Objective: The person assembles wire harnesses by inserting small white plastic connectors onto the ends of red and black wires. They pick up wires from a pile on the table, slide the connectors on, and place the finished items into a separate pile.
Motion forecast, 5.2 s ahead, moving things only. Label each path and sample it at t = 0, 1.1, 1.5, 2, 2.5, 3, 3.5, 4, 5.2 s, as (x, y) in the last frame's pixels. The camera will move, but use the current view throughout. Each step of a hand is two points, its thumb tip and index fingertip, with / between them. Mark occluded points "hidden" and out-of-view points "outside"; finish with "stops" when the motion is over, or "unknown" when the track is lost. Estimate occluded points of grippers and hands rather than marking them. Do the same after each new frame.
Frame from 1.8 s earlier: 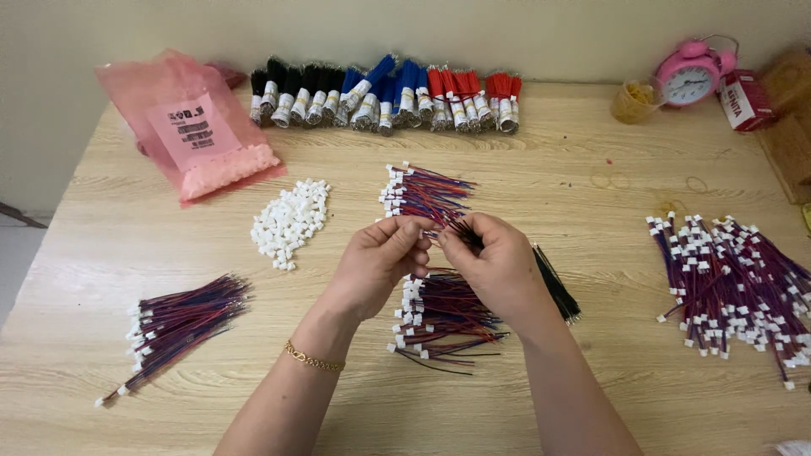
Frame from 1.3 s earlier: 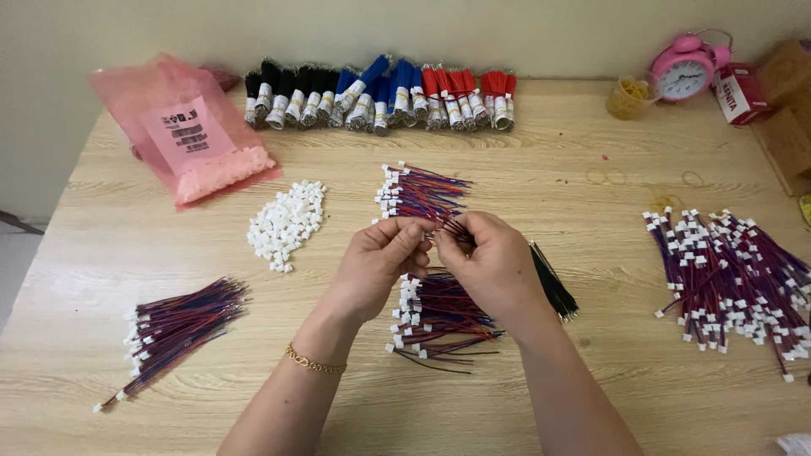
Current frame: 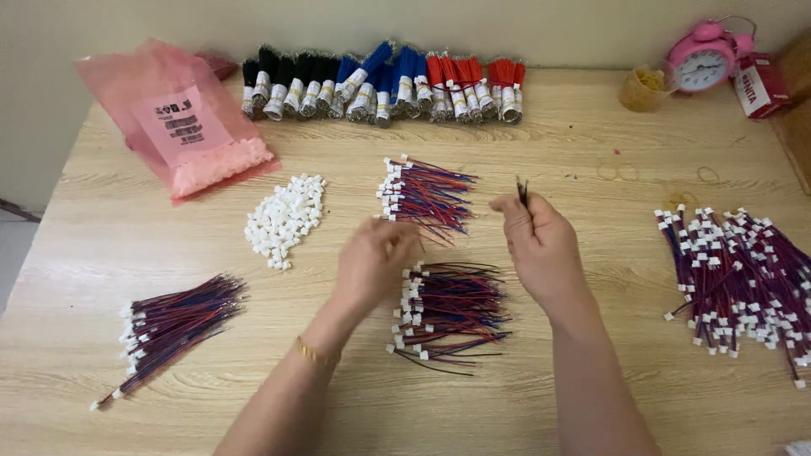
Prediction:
small bunch of black wires: (523, 198) (494, 221) (473, 232) (474, 232) (464, 235) (468, 234) (466, 233) (464, 233) (498, 222)
wire harness with white connector: hidden (391, 163) (433, 223) (434, 225) (431, 230) (433, 232) (430, 235) (431, 236) (447, 258)
left hand: (414, 244)/(414, 234) (370, 167)/(372, 155) (421, 225)/(427, 213) (417, 225)/(428, 214) (420, 229)/(427, 209) (421, 232)/(427, 212) (417, 234)/(427, 223) (418, 234)/(429, 223) (404, 188)/(399, 177)
right hand: (508, 202)/(493, 213) (473, 214)/(467, 218) (450, 228)/(445, 227) (451, 233)/(446, 232) (445, 232)/(449, 229) (444, 232)/(448, 233) (445, 234)/(448, 239) (446, 234)/(449, 239) (478, 217)/(474, 228)

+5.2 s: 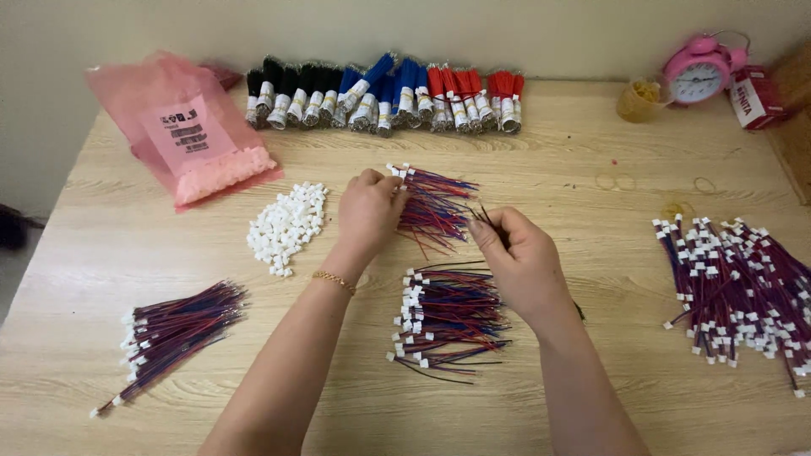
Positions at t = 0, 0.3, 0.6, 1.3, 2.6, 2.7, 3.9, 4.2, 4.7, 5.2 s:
small bunch of black wires: (497, 229) (493, 234) (491, 236) (489, 234) (473, 235) (474, 228) (472, 239) (466, 237) (479, 230) (492, 224)
wire harness with white connector: hidden hidden hidden (411, 182) (444, 227) (447, 228) (441, 238) (440, 237) (445, 266) (448, 267)
left hand: (404, 195)/(400, 185) (409, 196)/(405, 189) (410, 189)/(403, 184) (399, 184)/(400, 176) (440, 230)/(442, 225) (438, 232)/(440, 228) (422, 232)/(432, 222) (429, 232)/(435, 223) (431, 268)/(435, 262) (404, 187)/(404, 177)
right hand: (478, 225)/(473, 236) (471, 227)/(465, 233) (468, 231)/(464, 238) (466, 230)/(461, 232) (457, 226)/(452, 239) (462, 223)/(455, 237) (450, 245)/(454, 247) (446, 243)/(448, 245) (469, 241)/(461, 257) (489, 225)/(483, 239)

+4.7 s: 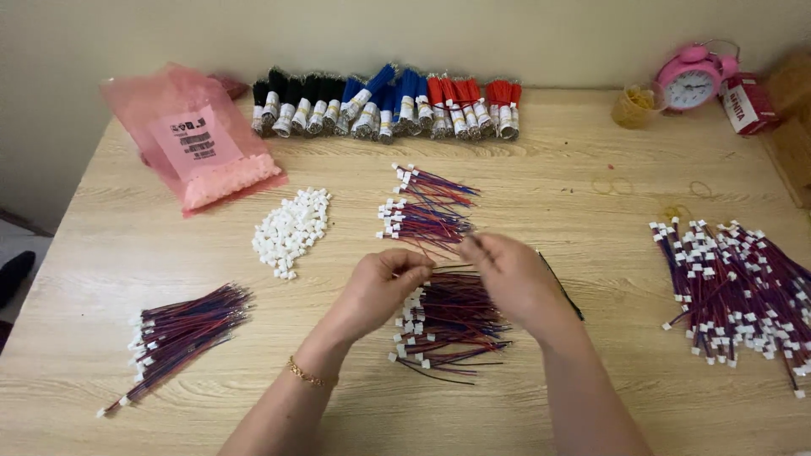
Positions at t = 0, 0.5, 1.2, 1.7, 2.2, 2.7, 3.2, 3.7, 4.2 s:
small bunch of black wires: (476, 231) (488, 225) (487, 237) (473, 249) (477, 248) (464, 251) (464, 250) (469, 259) (471, 240)
wire harness with white connector: hidden hidden (413, 179) (426, 236) (442, 241) (429, 247) (434, 251) (443, 261) (441, 269)
left hand: (430, 269)/(434, 264) (404, 191)/(404, 182) (397, 181)/(400, 180) (416, 240)/(420, 222) (430, 244)/(436, 236) (414, 241)/(424, 232) (419, 245)/(430, 235) (426, 254)/(441, 244) (391, 201)/(390, 199)
right hand: (465, 241)/(459, 257) (485, 226)/(480, 240) (468, 233)/(461, 232) (446, 244)/(444, 242) (455, 245)/(453, 244) (442, 248)/(445, 249) (444, 252)/(447, 256) (453, 265)/(453, 265) (470, 250)/(459, 232)

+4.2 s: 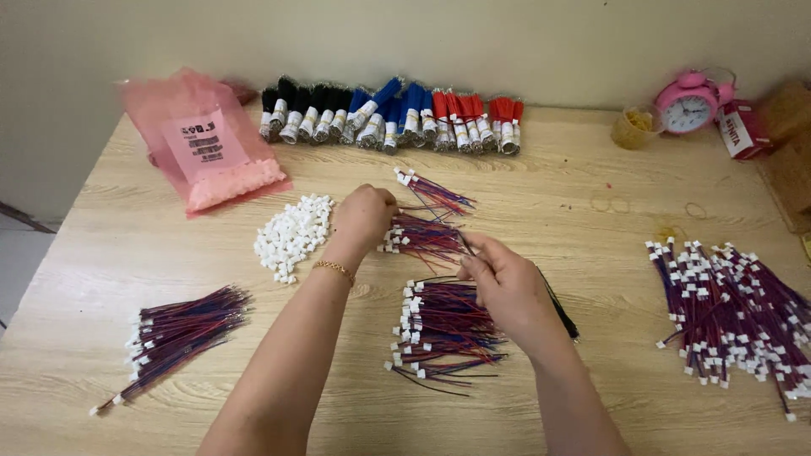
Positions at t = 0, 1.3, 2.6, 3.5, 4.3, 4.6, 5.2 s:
small bunch of black wires: (471, 251) (464, 267) (454, 261) hidden (480, 241) (484, 249) hidden
wire harness with white connector: (416, 209) (435, 255) (424, 257) (439, 281) (445, 274) (445, 274) hidden
small bunch of red and blue wired connectors: (435, 190) (435, 190) (435, 190) (435, 190) (429, 199) (429, 204) (431, 206)
left hand: (393, 210)/(393, 208) (431, 257)/(433, 254) (410, 258)/(415, 244) (376, 226)/(380, 213) (402, 185)/(412, 184) (402, 202)/(403, 192) (400, 225)/(403, 206)
right hand: (470, 260)/(459, 243) (442, 262)/(436, 261) (433, 257)/(438, 259) (454, 293)/(454, 288) (479, 250)/(471, 240) (469, 244)/(461, 243) (454, 249)/(450, 248)

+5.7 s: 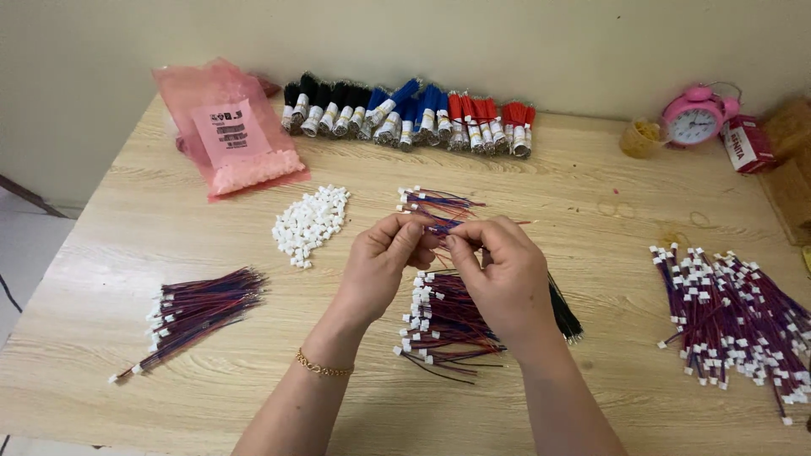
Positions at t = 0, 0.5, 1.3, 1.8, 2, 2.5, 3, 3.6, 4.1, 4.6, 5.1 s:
thicker bunch of black wires: hidden hidden hidden hidden hidden (546, 276) (575, 261) (621, 246) (529, 244) (524, 228) (496, 215)
wire harness with white connector: (438, 229) (432, 234) (437, 238) (443, 242) (452, 250) (468, 270) hidden hidden hidden hidden hidden
left hand: (414, 224)/(432, 222) (415, 219)/(434, 229) (421, 222)/(440, 230) (432, 235)/(448, 243) (433, 245)/(446, 251) (434, 280)/(440, 270) (489, 296)/(499, 284) (569, 319)/(578, 282) (477, 209)/(479, 184) (418, 187)/(413, 187) (428, 171)/(426, 166)
right hand: (452, 238)/(452, 236) (444, 235)/(447, 234) (451, 239)/(451, 247) (452, 245)/(454, 250) (471, 247)/(468, 252) (535, 293)/(552, 289) (575, 277)/(581, 278) (620, 256)/(615, 257) (523, 248)/(516, 246) (513, 232)/(508, 230) (486, 216)/(479, 217)

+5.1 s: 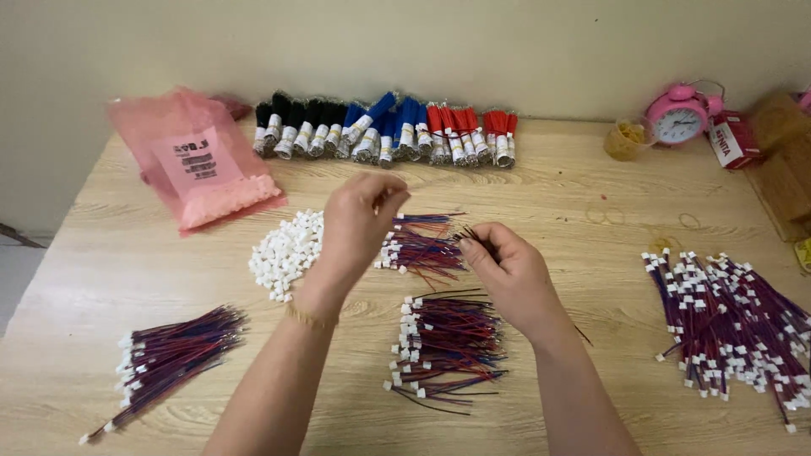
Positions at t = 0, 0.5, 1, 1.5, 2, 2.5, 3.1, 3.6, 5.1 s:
thicker bunch of black wires: (480, 242) (477, 274) (465, 277) (458, 276) (460, 278) (461, 276) (464, 262) (467, 251) (459, 272)
wire harness with white connector: (413, 191) (443, 266) (431, 277) (425, 278) (432, 277) (436, 280) (441, 297) (444, 294) hidden
wire harness with white connector: hidden hidden hidden hidden hidden hidden hidden (396, 204) (427, 273)
left hand: (407, 197)/(404, 191) (435, 264)/(437, 260) (418, 266)/(428, 261) (410, 268)/(422, 258) (416, 266)/(427, 259) (428, 271)/(438, 267) (387, 220)/(386, 208) (381, 195)/(379, 189) (412, 259)/(424, 262)
right hand: (469, 243)/(463, 244) (459, 274)/(454, 271) (439, 282)/(438, 279) (436, 281)/(438, 280) (444, 280)/(449, 274) (444, 285)/(446, 282) (452, 322)/(455, 318) (461, 256)/(457, 256) (440, 276)/(444, 275)

